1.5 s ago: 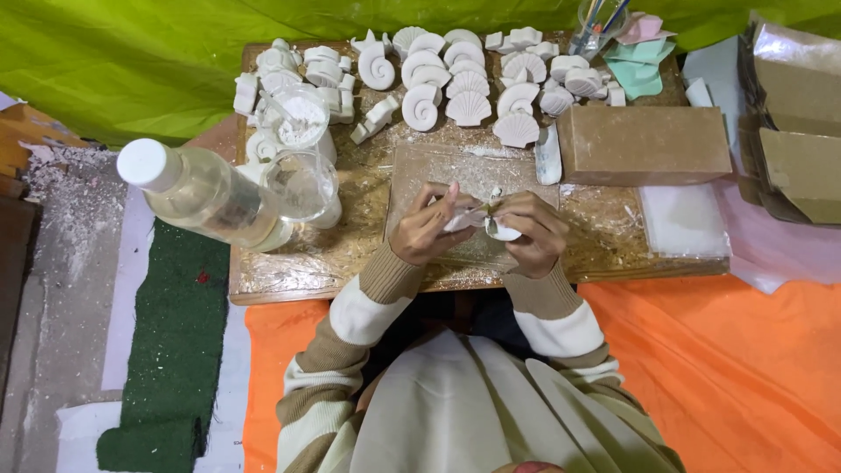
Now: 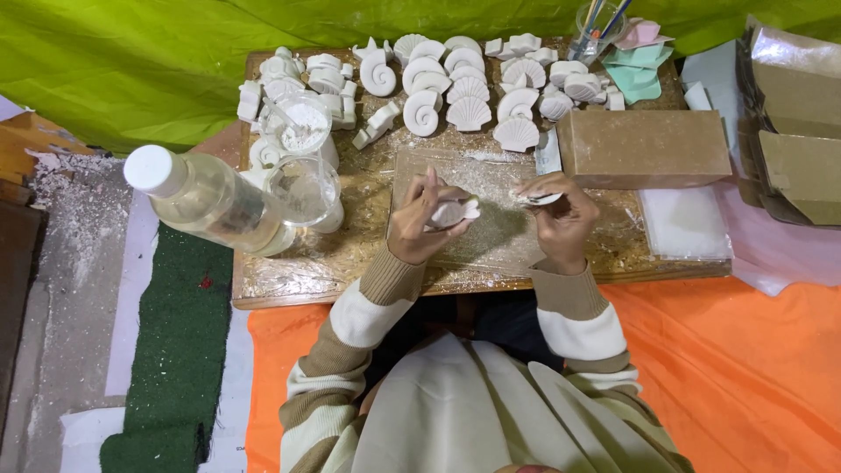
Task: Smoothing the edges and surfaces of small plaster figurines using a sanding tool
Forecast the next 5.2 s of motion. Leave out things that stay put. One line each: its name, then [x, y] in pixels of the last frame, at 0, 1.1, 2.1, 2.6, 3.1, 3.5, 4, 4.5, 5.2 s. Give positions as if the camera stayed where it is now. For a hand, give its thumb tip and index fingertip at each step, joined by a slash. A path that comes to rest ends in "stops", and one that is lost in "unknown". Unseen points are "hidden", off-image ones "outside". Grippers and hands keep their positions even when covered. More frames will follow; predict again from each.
white plaster shell figurine: [452, 213] [465, 182] [464, 192] [459, 187] [460, 185] [464, 189] stops
folded piece of sandpaper: [539, 198] [511, 180] [509, 189] [507, 176] [505, 175] [504, 180] [505, 174] stops
left hand: [470, 214]/[436, 170] [485, 184]/[459, 126] [481, 197]/[455, 147] [479, 191]/[451, 141] [480, 190]/[453, 137] [482, 192]/[460, 144] [483, 195]/[462, 147] [483, 196]/[465, 152] [482, 196]/[466, 153]
right hand: [522, 192]/[531, 198] [509, 198]/[502, 180] [507, 215]/[496, 185] [495, 179]/[494, 172] [496, 182]/[498, 180] [499, 177]/[500, 188] [508, 170]/[501, 186] [513, 173]/[502, 188] [512, 180]/[499, 193]

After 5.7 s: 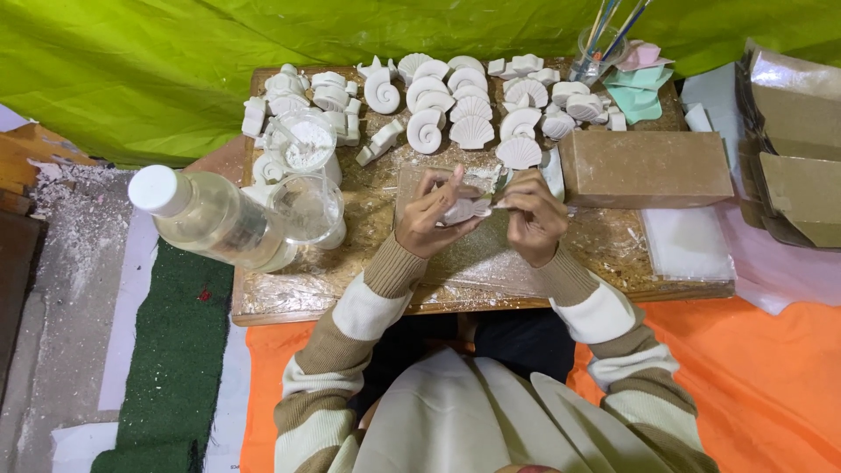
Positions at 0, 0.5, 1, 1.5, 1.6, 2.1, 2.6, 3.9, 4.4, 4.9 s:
white plaster shell figurine: [467, 209] [467, 211] [463, 195] [462, 193] [464, 197] [469, 195] [444, 177] [436, 186] stops
folded piece of sandpaper: [501, 189] [503, 189] [510, 193] [489, 237] [489, 237] [489, 237] [489, 237] [482, 188] [482, 189] [494, 171]
left hand: [482, 212]/[466, 171] [483, 213]/[468, 175] [472, 194]/[442, 153] [478, 194]/[455, 152] [474, 197]/[464, 162] [478, 197]/[475, 167] [425, 164]/[442, 145] [468, 189]/[448, 185] [468, 195]/[449, 189] [472, 196]/[446, 185]
right hand: [507, 191]/[499, 205] [508, 190]/[501, 202] [515, 204]/[510, 194] [482, 196]/[482, 182] [467, 202]/[475, 188] [478, 199]/[489, 192] [480, 185]/[485, 202] [495, 183]/[500, 172] [494, 189]/[500, 162] [486, 190]/[505, 161]

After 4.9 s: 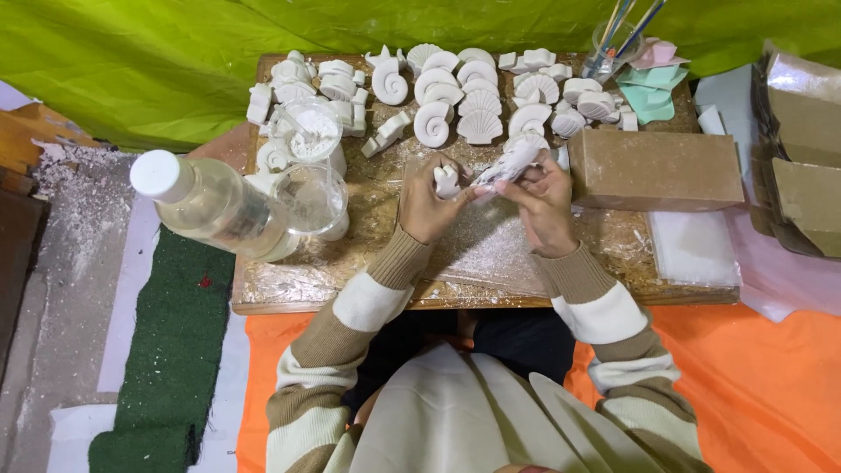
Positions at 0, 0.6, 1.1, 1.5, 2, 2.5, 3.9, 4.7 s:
white plaster shell figurine: [447, 181] [458, 198] [463, 203] [466, 206] [467, 207] stops
folded piece of sandpaper: [507, 167] [523, 168] [521, 199] [492, 213] [492, 217] stops
left hand: [482, 192]/[455, 179] [436, 163]/[464, 183] [455, 181]/[465, 186] [460, 186]/[473, 196] [475, 203]/[469, 178] [465, 189]/[476, 200] [462, 191]/[472, 184] [458, 190]/[468, 180]
right hand: [496, 186]/[516, 157] [514, 177]/[545, 155] [512, 190]/[527, 194] [480, 226]/[482, 218] [483, 228]/[485, 224] [480, 230]/[481, 230] stops

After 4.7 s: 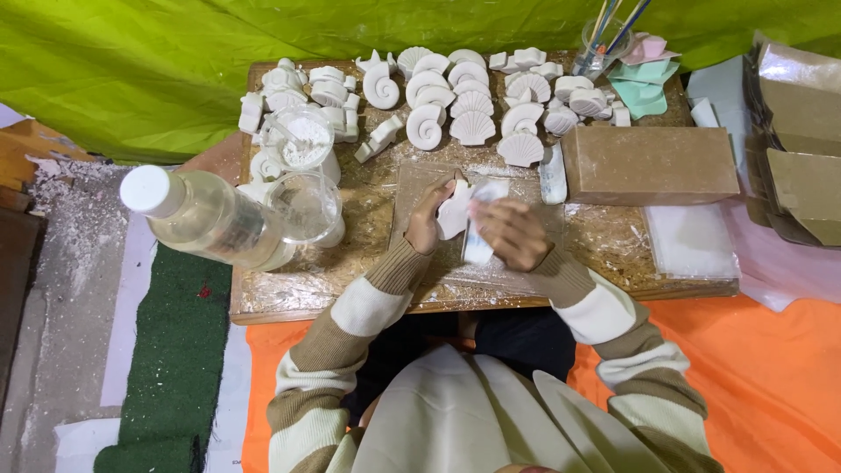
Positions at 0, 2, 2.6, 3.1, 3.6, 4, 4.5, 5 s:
white plaster shell figurine: [453, 210] [464, 197] [458, 206] [459, 197] [472, 191] [463, 189] [469, 194] [468, 200]
folded piece of sandpaper: [484, 221] [468, 235] [478, 221] [469, 232] [541, 167] [532, 185] [525, 189] [518, 189]
left hand: [450, 190]/[459, 180] [454, 192]/[466, 184] [455, 191]/[467, 198] [462, 191]/[478, 197] [479, 192]/[470, 174] [474, 190]/[469, 170] [480, 196]/[479, 177] [480, 200]/[462, 183]
right hand: [477, 229]/[477, 231] [467, 240]/[465, 239] [492, 213]/[501, 219] [465, 245]/[463, 242] [528, 171]/[545, 164] [517, 187]/[537, 182] [516, 192]/[528, 186] [510, 199]/[516, 183]

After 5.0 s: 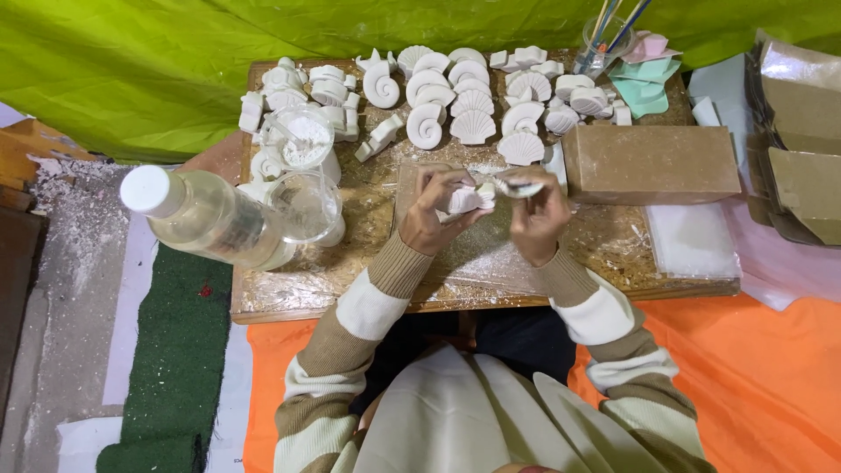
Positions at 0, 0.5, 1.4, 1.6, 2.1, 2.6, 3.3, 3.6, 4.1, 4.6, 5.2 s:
left hand: [482, 199]/[463, 182] [483, 209]/[466, 197] [487, 215]/[460, 205] [488, 217]/[463, 206] [490, 219]/[465, 206] [485, 219]/[465, 207] [483, 215]/[467, 201] [481, 213]/[466, 197] [485, 215]/[464, 202] [489, 217]/[472, 203] [489, 218]/[463, 202]
right hand: [512, 199]/[518, 182] [517, 188]/[522, 170] [511, 190]/[510, 158] [515, 187]/[514, 156] [517, 191]/[511, 169] [513, 194]/[515, 170] [513, 191]/[520, 171] [512, 192]/[520, 173] stops

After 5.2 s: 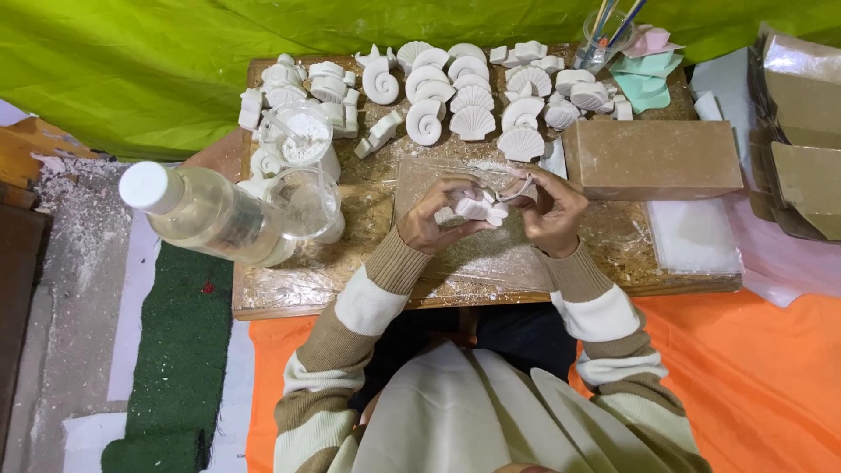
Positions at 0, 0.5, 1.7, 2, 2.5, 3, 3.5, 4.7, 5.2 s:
white plaster shell figurine: [478, 209] [478, 208] [466, 195] [463, 194] [467, 196] [465, 204] stops
left hand: [490, 217]/[463, 201] [486, 214]/[461, 198] [477, 197]/[461, 177] [475, 194]/[466, 171] [476, 197]/[466, 172] [481, 207]/[452, 189] [482, 211]/[453, 196] [483, 212]/[450, 196] [481, 210]/[446, 192]
right hand: [510, 194]/[519, 176] [511, 199]/[522, 182] [509, 192]/[527, 195] [512, 189]/[530, 194] [506, 188]/[519, 189] [509, 188]/[512, 184] [512, 191]/[511, 186] [511, 195]/[516, 197] [512, 194]/[516, 196]

